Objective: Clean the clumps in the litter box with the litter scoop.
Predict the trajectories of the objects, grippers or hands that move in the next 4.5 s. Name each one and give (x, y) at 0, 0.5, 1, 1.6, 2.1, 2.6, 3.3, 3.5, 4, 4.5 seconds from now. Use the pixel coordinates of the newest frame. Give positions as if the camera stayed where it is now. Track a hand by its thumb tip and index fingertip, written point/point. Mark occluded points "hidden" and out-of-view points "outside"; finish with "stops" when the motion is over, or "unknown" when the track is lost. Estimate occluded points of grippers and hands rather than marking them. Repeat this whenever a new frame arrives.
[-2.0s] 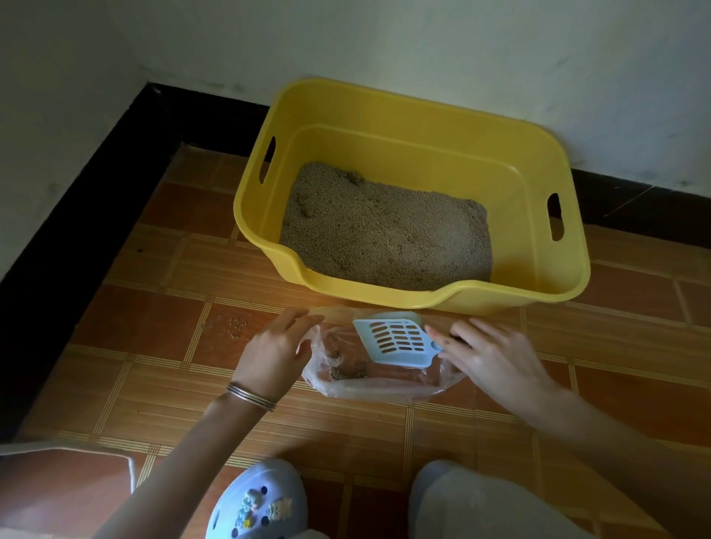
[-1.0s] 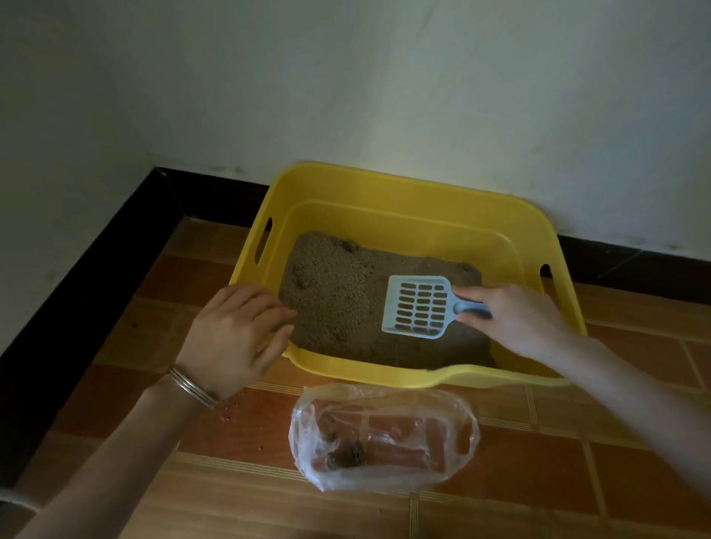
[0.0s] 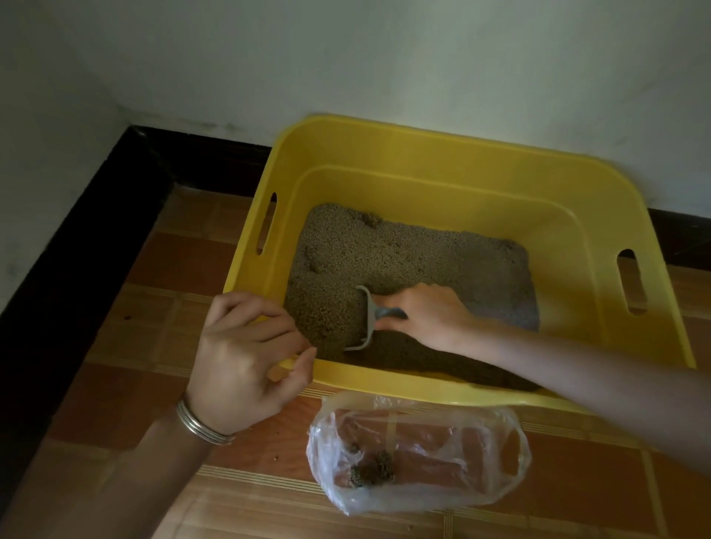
light blue slotted litter scoop: (366, 318) (367, 290) (404, 293) (424, 301) (441, 395) (435, 439) (467, 413) (474, 326) (471, 281) (406, 245)
left hand: (312, 333)/(302, 351) (309, 333)/(299, 349) (306, 328)/(298, 342) (306, 330)/(297, 343) (299, 398)/(305, 372) (325, 480)/(338, 440) (315, 444)/(334, 413) (301, 379)/(312, 343) (322, 312)/(321, 293) (298, 335)/(329, 314)
right hand: (372, 320)/(366, 304) (391, 302)/(383, 271) (446, 318)/(433, 277) (466, 329)/(451, 280) (503, 438)/(483, 356) (497, 472)/(466, 430) (534, 457)/(510, 397) (520, 354)/(512, 300) (492, 283)/(490, 263) (416, 248)/(416, 229)

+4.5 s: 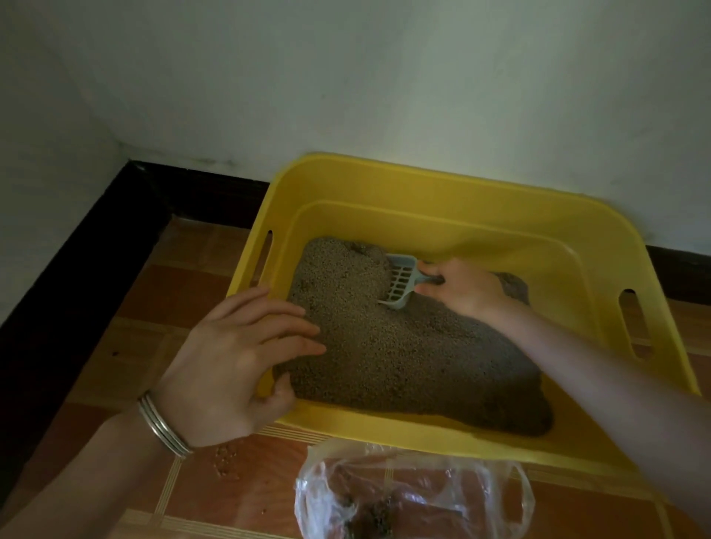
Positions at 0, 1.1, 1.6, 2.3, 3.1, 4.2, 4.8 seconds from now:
light blue slotted litter scoop: (403, 279) (376, 275) (401, 300) (431, 368) (434, 495) (468, 350) (412, 335)
left hand: (290, 381)/(323, 357) (292, 381)/(324, 359) (291, 363)/(314, 358) (300, 380)/(314, 379) outside/(334, 483) (299, 402)/(294, 365) (303, 393)/(298, 398)
right hand: (414, 283)/(414, 263) (409, 293)/(401, 265) (435, 330)/(432, 287) (486, 415)/(470, 351) outside/(466, 489) (516, 364)/(497, 316) (431, 334)/(420, 316)

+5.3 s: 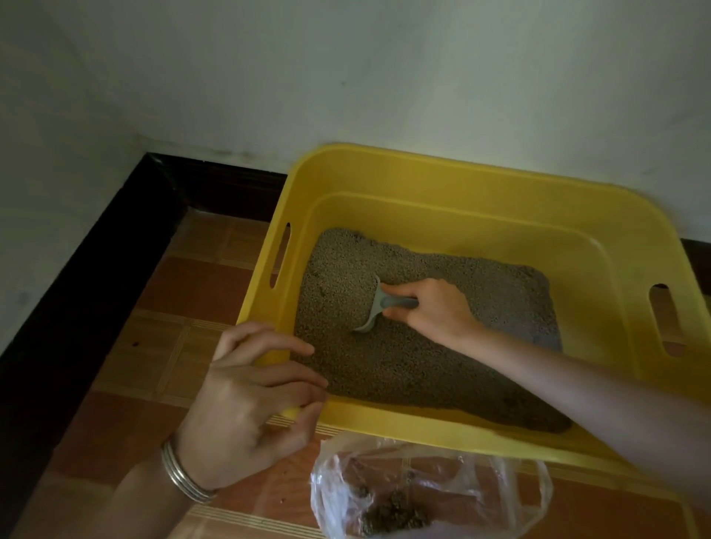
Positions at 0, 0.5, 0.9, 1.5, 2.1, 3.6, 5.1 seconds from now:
light blue slotted litter scoop: (378, 302) (367, 284) (364, 275) (421, 306) (446, 333) (431, 485) (477, 363)
left hand: (325, 396)/(326, 405) (327, 391)/(329, 397) (326, 386)/(328, 394) (319, 371)/(317, 371) (318, 372)/(316, 370) (319, 534)/(346, 517) (321, 397)/(308, 380)
right hand: (384, 307)/(378, 283) (388, 295)/(384, 269) (398, 294)/(393, 265) (462, 335)/(456, 293) (494, 363)/(484, 320) (506, 527)/(465, 483) (511, 370)/(491, 337)

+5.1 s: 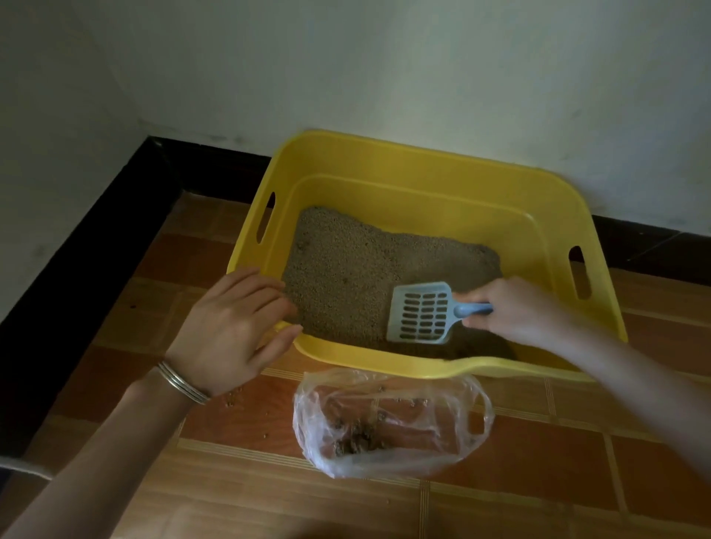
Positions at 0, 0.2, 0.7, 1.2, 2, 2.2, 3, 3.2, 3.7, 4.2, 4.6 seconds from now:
light blue slotted litter scoop: (432, 312) (433, 325) (347, 295) (338, 270) (387, 249) (407, 267) (358, 253) (352, 251) (352, 231) (376, 237) (384, 236)
left hand: (299, 320)/(289, 316) (302, 318)/(284, 326) (303, 321)/(299, 330) (303, 322)/(300, 328) (301, 314)/(298, 320) (300, 312)/(299, 318) (287, 318)/(310, 319) (285, 318)/(310, 319) (288, 309)/(309, 309) (291, 299)/(302, 306) (291, 299)/(299, 308)
right hand: (458, 315)/(444, 291) (455, 327)/(444, 304) (353, 296)/(345, 282) (365, 289)/(360, 257) (424, 275)/(417, 240) (437, 285)/(431, 255) (363, 253)/(360, 242) (356, 250)/(356, 234) (380, 249)/(379, 225) (409, 257)/(405, 225) (415, 255)/(412, 223)

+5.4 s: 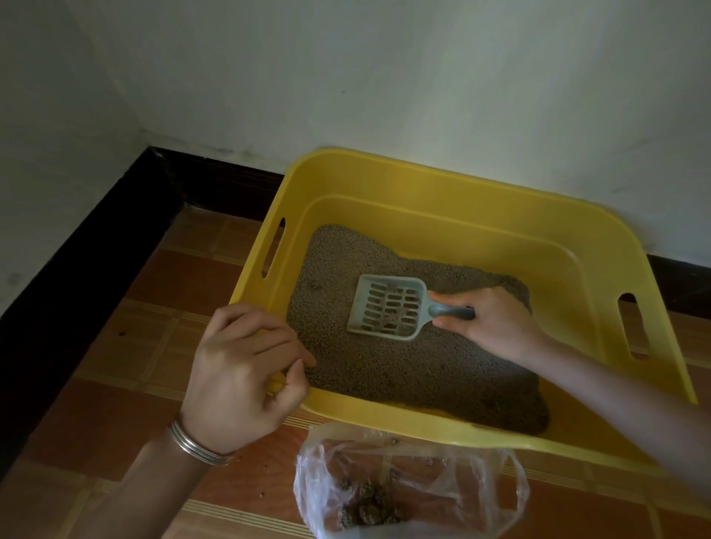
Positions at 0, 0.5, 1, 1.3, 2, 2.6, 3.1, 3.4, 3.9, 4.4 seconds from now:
light blue slotted litter scoop: (401, 308) (350, 284) (375, 272) (406, 300) (434, 349) (433, 495) (431, 483) (476, 450) (516, 367) (447, 312)
left hand: (299, 348)/(308, 364) (297, 358)/(300, 380) (297, 349)/(304, 367) (303, 350)/(305, 366) (312, 364)/(308, 360) (315, 490)/(332, 455) (311, 498)/(330, 461) (294, 460)/(315, 428) (319, 370)/(307, 360) (308, 365)/(297, 386)
right hand: (434, 318)/(425, 291) (370, 281)/(365, 266) (407, 295)/(403, 259) (445, 326)/(439, 287) (483, 384)/(473, 336) (488, 531)/(466, 474) (512, 517)/(469, 485) (561, 509)/(533, 445) (544, 370)/(537, 347) (466, 311)/(462, 297)

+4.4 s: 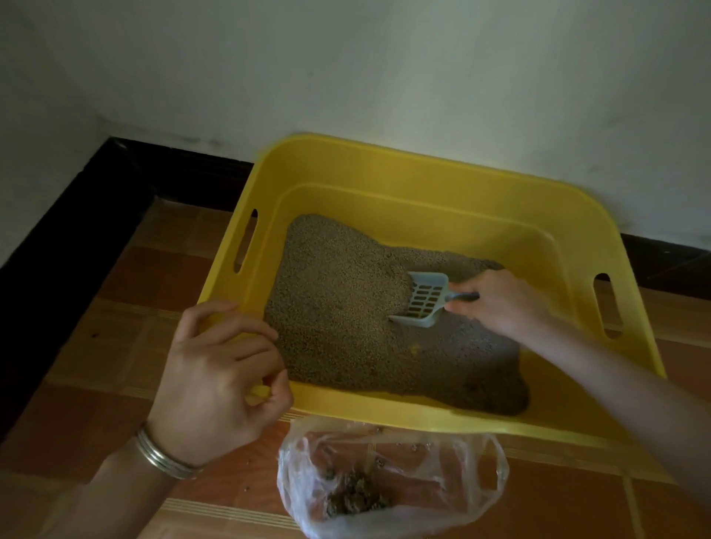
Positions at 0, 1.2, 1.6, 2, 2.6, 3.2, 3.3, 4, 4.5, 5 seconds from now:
light blue slotted litter scoop: (428, 298) (350, 248) (386, 271) (397, 270) (399, 297) (406, 332) (406, 332) (417, 469) (400, 461) (400, 459)
left hand: (283, 359)/(273, 380) (283, 363)/(277, 382) (287, 361)/(280, 375) (285, 362)/(278, 376) (286, 361)/(277, 376) (287, 359)/(279, 370) (286, 359)/(278, 371) (255, 429)/(272, 397) (287, 519)/(311, 470) (284, 516)/(307, 468)
right hand: (446, 297)/(442, 283) (382, 268)/(380, 242) (427, 297)/(421, 262) (440, 304)/(434, 262) (446, 327)/(435, 285) (454, 352)/(441, 315) (453, 351)/(439, 315) (492, 526)/(466, 446) (463, 496)/(438, 461) (496, 491)/(440, 464)

